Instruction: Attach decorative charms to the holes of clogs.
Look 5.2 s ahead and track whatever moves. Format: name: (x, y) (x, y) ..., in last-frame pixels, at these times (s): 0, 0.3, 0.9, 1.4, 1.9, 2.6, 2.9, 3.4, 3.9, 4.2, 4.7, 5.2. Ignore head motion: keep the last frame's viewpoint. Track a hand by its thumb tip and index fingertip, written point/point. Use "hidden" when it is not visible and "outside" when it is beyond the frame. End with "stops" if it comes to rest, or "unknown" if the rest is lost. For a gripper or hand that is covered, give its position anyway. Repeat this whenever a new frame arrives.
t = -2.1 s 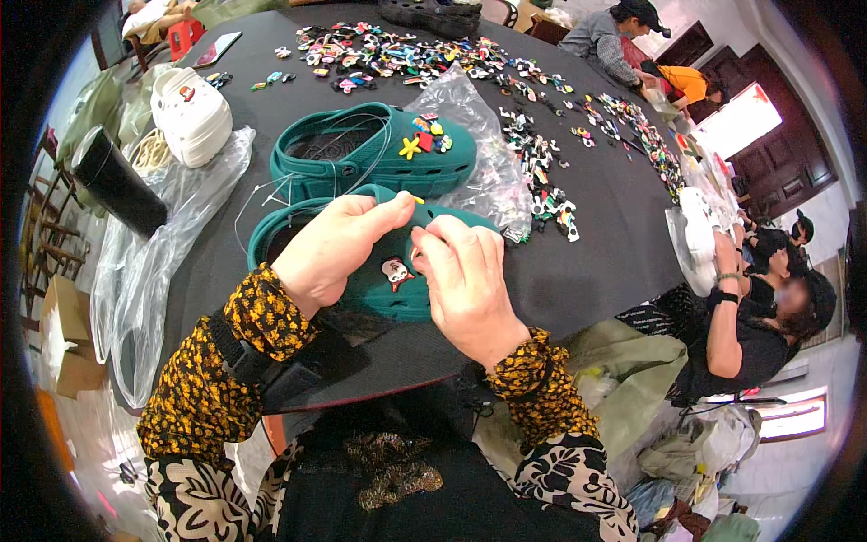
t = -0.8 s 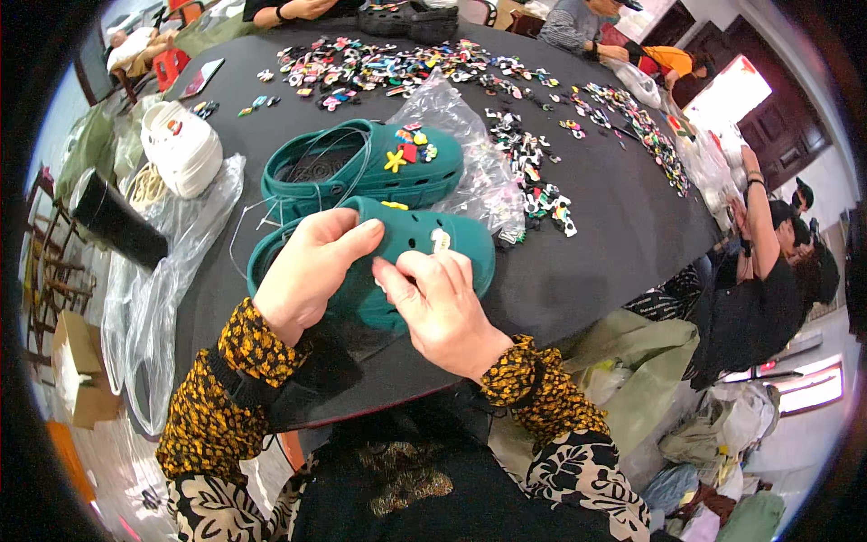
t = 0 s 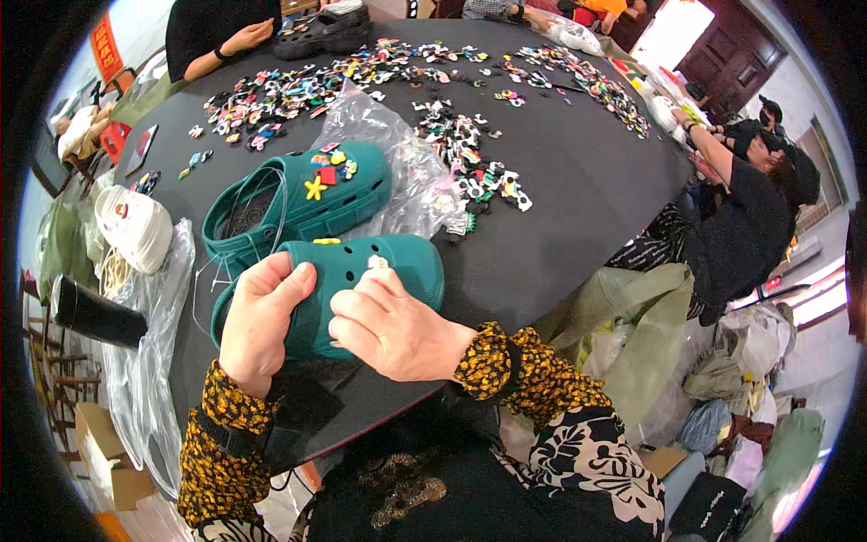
teal clog with white and grey charms: (332, 291) (335, 291) (314, 303) (317, 316) (317, 316) (317, 316) (303, 303) (300, 337) (368, 327) (389, 325) stops
teal clog with red bag charm: (298, 201) (298, 201) (298, 201) (298, 201) (312, 196) (266, 159) (244, 173) (240, 200) (235, 220) (246, 219) (273, 233) (254, 232)
yellow starfish charm: (314, 188) (314, 188) (314, 188) (314, 188) (314, 188) (263, 185) (235, 208) (235, 248) (255, 241) (266, 251) (305, 264) (282, 259)
pink sunglasses charm: (329, 146) (329, 146) (329, 146) (329, 146) (329, 146) (279, 100) (235, 127) (242, 151) (249, 160) (267, 165) hidden hidden
orange and blue charm: (320, 159) (320, 159) (320, 159) (320, 159) (320, 159) (267, 136) (230, 161) (237, 194) (256, 194) (271, 201) (316, 222) (286, 207)
green and white charm: (348, 169) (348, 169) (348, 169) (348, 169) (348, 169) (307, 143) (264, 162) (268, 202) (277, 202) (294, 211) (332, 241) hidden
left hand: (311, 268)/(326, 260) (308, 261)/(324, 250) (306, 267)/(316, 276) (248, 172)/(265, 180) (286, 158)/(286, 193) (238, 160)/(250, 164) (200, 182)/(201, 204) (204, 222)/(227, 210) (243, 243)/(256, 214) (259, 258)/(270, 210) (298, 266)/(308, 228) (268, 263)/(282, 212)
right hand: (348, 345)/(338, 325) (350, 356)/(340, 341) (481, 205)/(475, 197) (493, 199)/(487, 197) (492, 180)/(487, 166) (373, 346)/(324, 288) (325, 356)/(280, 305) (354, 386)/(337, 364) (404, 376)/(399, 358) (334, 261)/(306, 248) (323, 197)/(304, 185) (312, 204)/(273, 182)

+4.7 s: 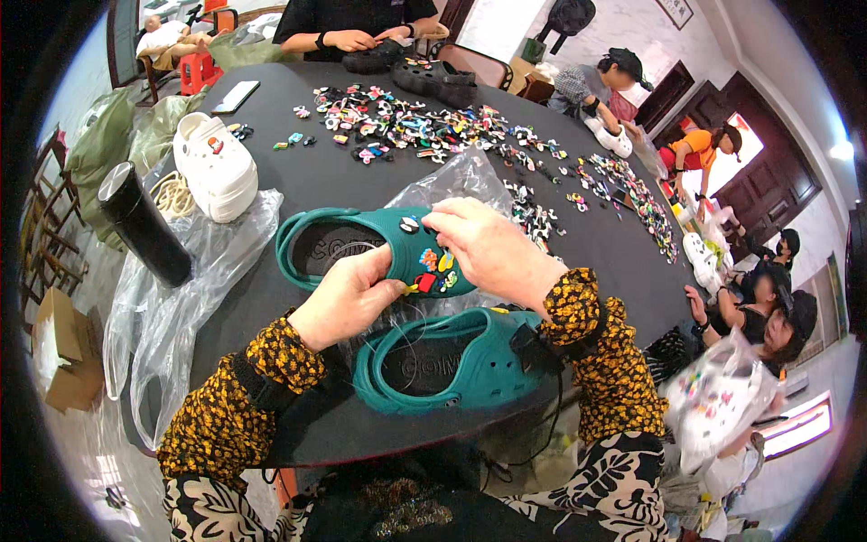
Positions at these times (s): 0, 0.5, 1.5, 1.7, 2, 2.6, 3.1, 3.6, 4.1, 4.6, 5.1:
teal clog with red bag charm: (382, 249) (384, 244) (393, 260) (402, 266) (403, 269) (401, 275) (396, 274) (393, 274) (394, 273) (394, 276) (405, 268)
yellow starfish charm: (409, 289) (413, 279) (428, 311) (428, 311) (426, 301) (428, 307) (429, 309) (426, 306) (424, 304) (427, 310) (415, 290)
orange and blue charm: (429, 257) (430, 238) (453, 278) (454, 270) (445, 262) (441, 271) (440, 271) (439, 271) (469, 254) (496, 239) (520, 225)
green and white charm: (447, 280) hidden hidden (484, 299) (478, 285) hidden hidden hidden hidden hidden (464, 277)
left hand: (401, 288)/(420, 260) (399, 277)/(420, 240) (417, 311)/(430, 289) (416, 303)/(433, 281) (415, 294)/(428, 276) (417, 298)/(425, 292) (420, 298)/(412, 305) (417, 294)/(409, 297) (413, 291)/(431, 272) (416, 297)/(433, 281) (401, 274)/(416, 257)
right hand: (445, 240)/(432, 222) (451, 246)/(432, 213) (434, 232)/(473, 249) (450, 219)/(475, 231) (464, 227)/(483, 228) (445, 260)/(461, 256) (432, 253)/(458, 259) (436, 248)/(454, 247) (439, 275)/(445, 259) (439, 282)/(449, 268) (529, 229)/(535, 223)

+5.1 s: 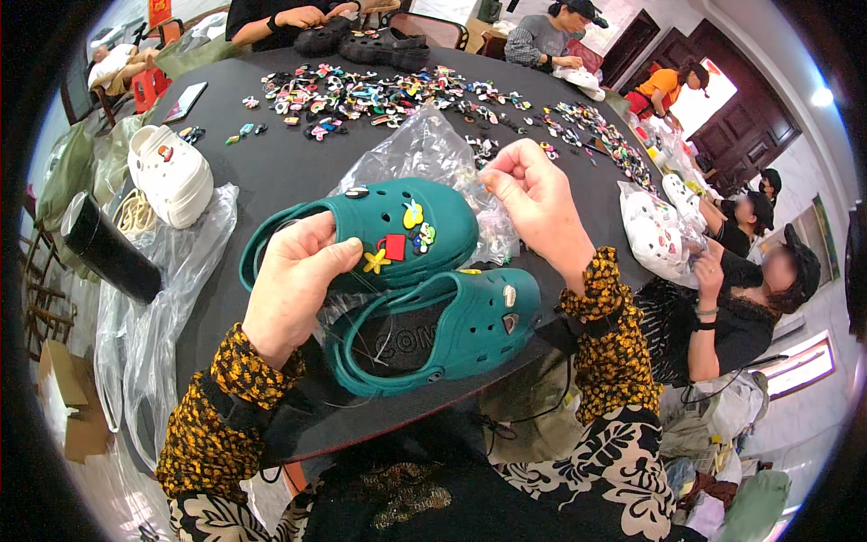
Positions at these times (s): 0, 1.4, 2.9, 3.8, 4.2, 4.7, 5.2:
teal clog with red bag charm: (363, 238) (354, 244) (351, 244) (393, 211) (364, 238) (357, 235) (361, 230)
yellow starfish charm: (375, 260) (379, 266) (376, 261) (393, 198) (402, 168) (491, 215) (531, 239)
left hand: (357, 245)/(371, 225) (361, 245)/(369, 245) (357, 243)/(362, 258) (311, 217)/(323, 221) (322, 222)/(332, 227) (350, 250)/(354, 235) (324, 256)/(317, 224)
right hand: (490, 178)/(496, 171) (424, 266)/(435, 241) (406, 263)/(400, 233) (349, 257)/(351, 235) (425, 180)/(415, 173) (531, 228)/(521, 220) (540, 232)/(530, 220)

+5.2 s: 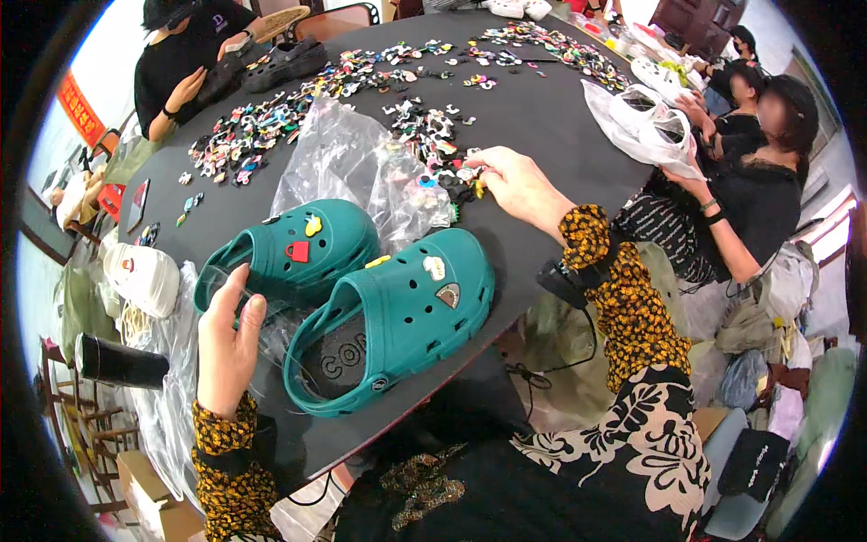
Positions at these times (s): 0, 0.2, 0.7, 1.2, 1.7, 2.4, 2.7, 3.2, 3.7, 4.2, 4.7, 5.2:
teal clog with white and grey charms: (393, 321) (393, 321) (395, 323) (400, 323) (398, 325) (377, 323) (372, 322) (373, 325) (368, 323) (376, 316) (380, 319) (387, 328)
yellow starfish charm: (480, 184) (486, 191) (504, 210) stops
grey shield-shaped charm: (448, 294) (448, 294) (449, 299) (447, 300) (451, 299) (447, 322) (439, 323) (441, 324) (439, 322) (433, 320) (436, 326) (446, 338)
left hand: (254, 298)/(244, 271) (244, 324)/(239, 301) (352, 340)/(346, 316) (346, 352)/(330, 316) (384, 319)/(394, 302) (390, 358)/(375, 376) (384, 362)/(374, 371) (375, 353)/(372, 377) (376, 350)/(373, 365) (359, 345)/(368, 326) (362, 345)/(371, 320) (372, 356)/(363, 370)
right hand: (483, 173)/(470, 164) (479, 207)/(465, 200) (456, 270)/(445, 229) (452, 279)/(445, 233) (456, 281)/(446, 235) (454, 293)/(439, 252) (449, 293)/(432, 255) (448, 291)/(430, 253) (448, 292)/(429, 253) (500, 232)/(498, 213) (512, 220)/(511, 202) (510, 219)/(511, 207)

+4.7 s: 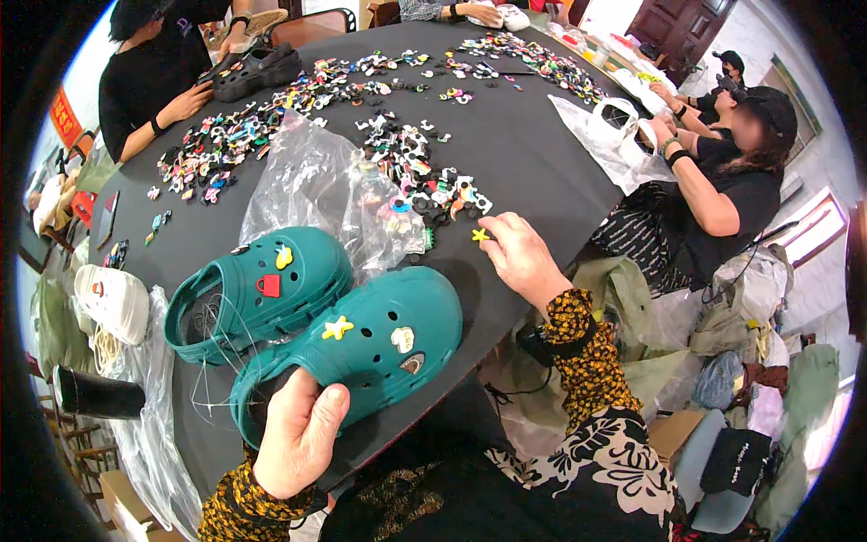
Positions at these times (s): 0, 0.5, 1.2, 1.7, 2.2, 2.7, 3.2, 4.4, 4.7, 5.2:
yellow starfish charm: (480, 236) (485, 235) (486, 235) (498, 255) (375, 383) (376, 375) (379, 374) (383, 362) (377, 356) (364, 364)
grey shield-shaped charm: (413, 363) (420, 376) (420, 377) (410, 363) hidden hidden hidden (408, 351) stops
left hand: (340, 387)/(347, 358) (351, 396)/(342, 408) (355, 398)/(343, 411) (336, 363)/(344, 375) (335, 340)/(336, 369) (338, 342)/(333, 373) (341, 343)/(339, 366) (349, 349)/(342, 353) (348, 349)/(334, 355) (330, 362)/(325, 345)
right hand: (486, 244)/(485, 224) (484, 242)/(485, 230) (487, 242)/(485, 228) (492, 264)/(495, 245) (388, 390)/(373, 372) (388, 385)/(377, 371) (392, 383)/(380, 372) (403, 389)/(386, 367) (403, 395)/(380, 360) (441, 357)/(411, 336)

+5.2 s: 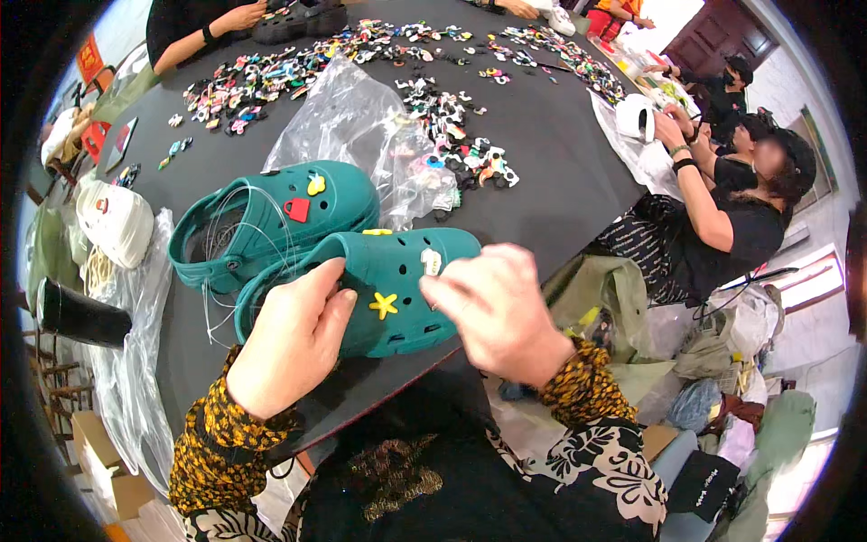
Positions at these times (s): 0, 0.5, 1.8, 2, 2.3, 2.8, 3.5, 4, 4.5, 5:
teal clog with red bag charm: (275, 224) (275, 224) (273, 189) (264, 179) (232, 190) (221, 209) (222, 199) (234, 210) (231, 210) (234, 217)
white and pink cartoon charm: hidden hidden (436, 158) (400, 149) (337, 108) (322, 121) (304, 139) (284, 149) (284, 136) (268, 150)
left hand: (349, 298)/(345, 280) (238, 226)/(247, 217) (256, 196)/(268, 193) (253, 207)/(269, 181) (247, 224)/(263, 197) (254, 233)/(268, 213) (264, 238)/(278, 218) (263, 232)/(270, 230) (249, 218)/(254, 230) (273, 234)/(277, 238)
right hand: (461, 310)/(437, 283) (494, 175)/(485, 168) (451, 150)/(437, 147) (415, 142)/(400, 134) (353, 119)/(342, 100) (343, 139)/(334, 117) (332, 151)/(306, 131) (313, 165)/(289, 146) (308, 149)/(300, 137) (298, 169)/(276, 149)

